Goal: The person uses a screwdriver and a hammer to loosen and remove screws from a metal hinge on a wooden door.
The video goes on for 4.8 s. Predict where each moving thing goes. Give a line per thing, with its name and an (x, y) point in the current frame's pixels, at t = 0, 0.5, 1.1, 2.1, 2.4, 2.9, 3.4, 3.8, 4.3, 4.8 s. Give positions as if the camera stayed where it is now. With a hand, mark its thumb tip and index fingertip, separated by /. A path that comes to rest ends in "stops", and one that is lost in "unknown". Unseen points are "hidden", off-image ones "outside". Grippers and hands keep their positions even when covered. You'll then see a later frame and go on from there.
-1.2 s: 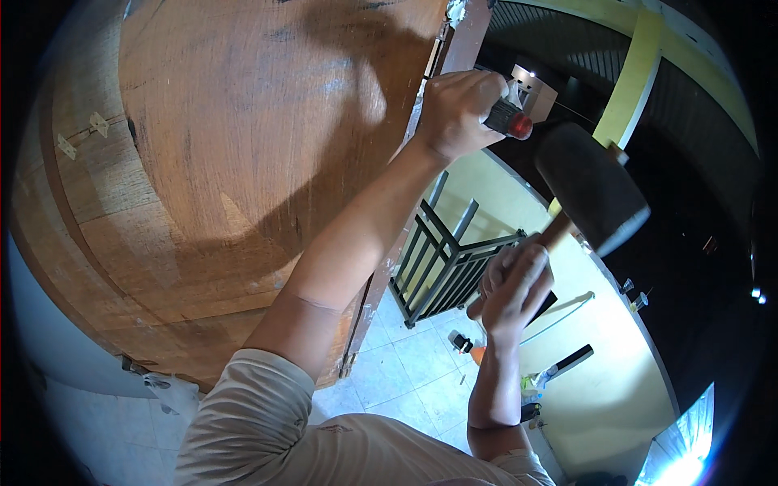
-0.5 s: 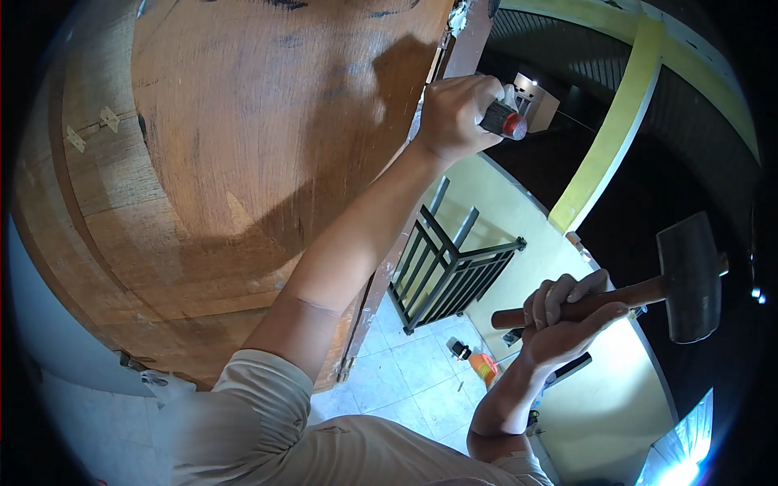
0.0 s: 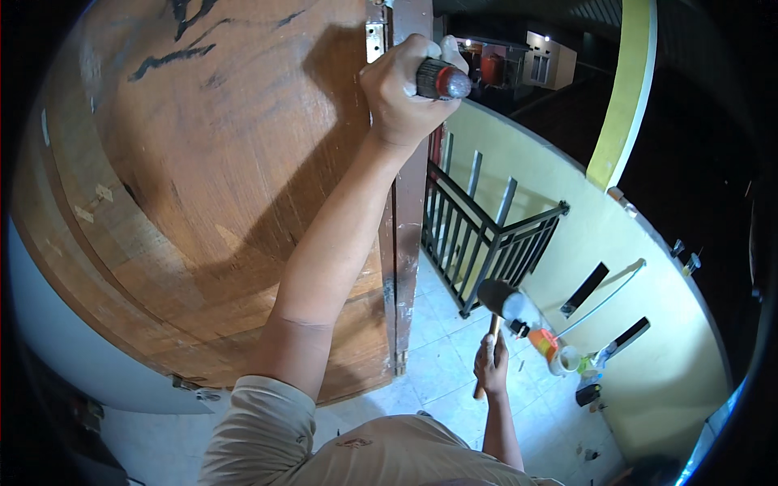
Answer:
black mallet with wooden handle: (497, 316) (408, 411) hidden hidden hidden hidden hidden hidden hidden hidden
red and black screwdriver: (433, 79) (424, 88) (418, 85) (424, 84) (429, 85) (435, 86) (441, 87) (446, 78) (462, 94) (439, 99)
left hand: (463, 59)/(443, 63) (448, 51)/(436, 72) (442, 51)/(431, 68) (473, 78)/(449, 63) (469, 64)/(443, 53) (458, 79)/(436, 64) (470, 65)/(443, 51) (453, 95)/(420, 54) (458, 93)/(437, 66) (396, 105)/(419, 85)
right hand: (488, 337)/(484, 346) (410, 403)/(416, 403) (402, 394)/(408, 394) (436, 93)/(437, 92) (421, 71)/(455, 121) (413, 101)/(462, 114) (455, 38)/(454, 73) (395, 67)/(411, 45) (427, 92)/(461, 95) (453, 117)/(430, 84)

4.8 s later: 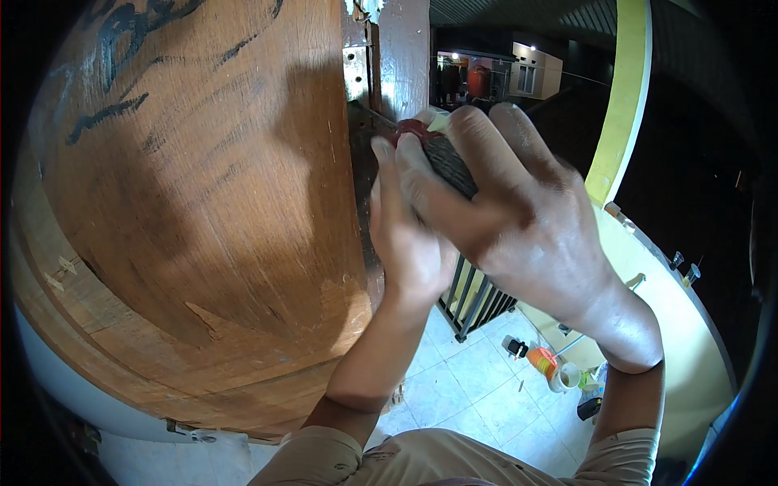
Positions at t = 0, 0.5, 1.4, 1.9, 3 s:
red and black screwdriver: (438, 156) (446, 151) (427, 147) hidden (428, 176)
left hand: (381, 164)/(410, 131) (381, 121)/(433, 92) (374, 124)/(401, 114) (364, 127)/(401, 100) (366, 144)/(392, 119)
right hand: (456, 181)/(427, 141) (424, 118)/(442, 152) (416, 137)/(449, 184) (390, 150)/(428, 137) (423, 200)/(435, 166)

